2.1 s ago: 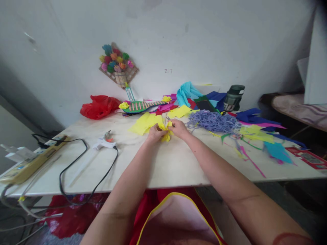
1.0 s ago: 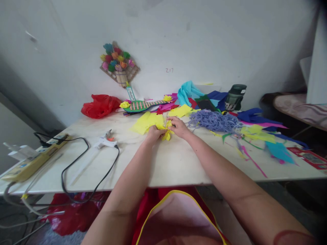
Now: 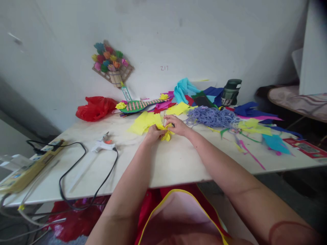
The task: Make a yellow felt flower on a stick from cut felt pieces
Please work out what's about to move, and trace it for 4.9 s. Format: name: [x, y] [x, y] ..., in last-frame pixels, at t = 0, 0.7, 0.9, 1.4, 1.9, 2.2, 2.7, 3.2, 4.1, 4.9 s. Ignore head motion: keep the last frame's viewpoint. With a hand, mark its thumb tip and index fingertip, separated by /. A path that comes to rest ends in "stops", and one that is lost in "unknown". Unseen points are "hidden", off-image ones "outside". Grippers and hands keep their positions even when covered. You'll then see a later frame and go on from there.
left hand: [168, 131]/[164, 132] [172, 133]/[164, 134] [172, 135]/[164, 135] [169, 133]/[164, 134] [166, 129]/[163, 129] [168, 129]/[165, 128] [167, 128]/[164, 129] [166, 127]/[164, 126] [166, 129]/[164, 127] [164, 127]/[161, 126]

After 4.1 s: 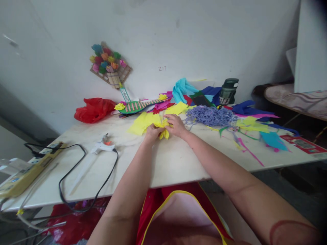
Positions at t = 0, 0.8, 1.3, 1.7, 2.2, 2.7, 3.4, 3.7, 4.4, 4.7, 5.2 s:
yellow felt flower: [163, 129] [162, 130] [166, 130] [167, 130] [167, 130] [168, 131] [170, 133] [170, 133] [168, 132] stops
left hand: [165, 129]/[164, 127] [164, 127]/[160, 126] [165, 129]/[163, 128] [166, 130]/[164, 128] [167, 131]/[165, 128] [167, 131]/[165, 129] [171, 133]/[169, 130] [172, 132]/[168, 131] [169, 129]/[165, 131] stops
right hand: [166, 126]/[166, 128] [164, 124]/[164, 126] [169, 121]/[168, 119] [170, 122]/[167, 122] [168, 122]/[166, 122] [167, 123]/[166, 124] [170, 126]/[174, 126] stops

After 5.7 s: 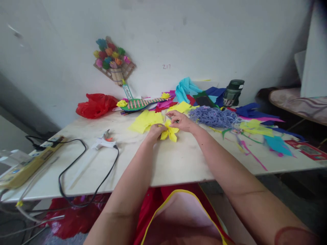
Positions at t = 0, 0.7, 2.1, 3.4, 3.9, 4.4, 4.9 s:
left hand: [169, 128]/[166, 128] [171, 128]/[167, 126] [168, 124]/[164, 125] [167, 125]/[164, 128] [168, 124]/[165, 125] [167, 124]/[164, 127] [165, 123]/[163, 125]

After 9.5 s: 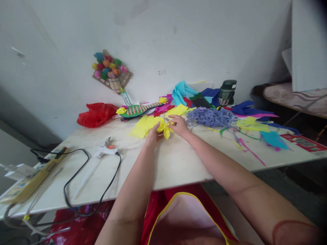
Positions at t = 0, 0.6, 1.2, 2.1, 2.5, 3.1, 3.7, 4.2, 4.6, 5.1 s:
left hand: [161, 121]/[163, 125] [166, 127]/[164, 126] [170, 129]/[166, 129] stops
right hand: [169, 125]/[167, 125] [167, 123]/[167, 125] [168, 124]/[168, 120] [171, 126]/[169, 120] [171, 125]/[173, 121] [170, 123]/[171, 124] [169, 125]/[171, 125] [168, 126]/[170, 126] [168, 126]/[170, 127] [169, 127]/[169, 128]

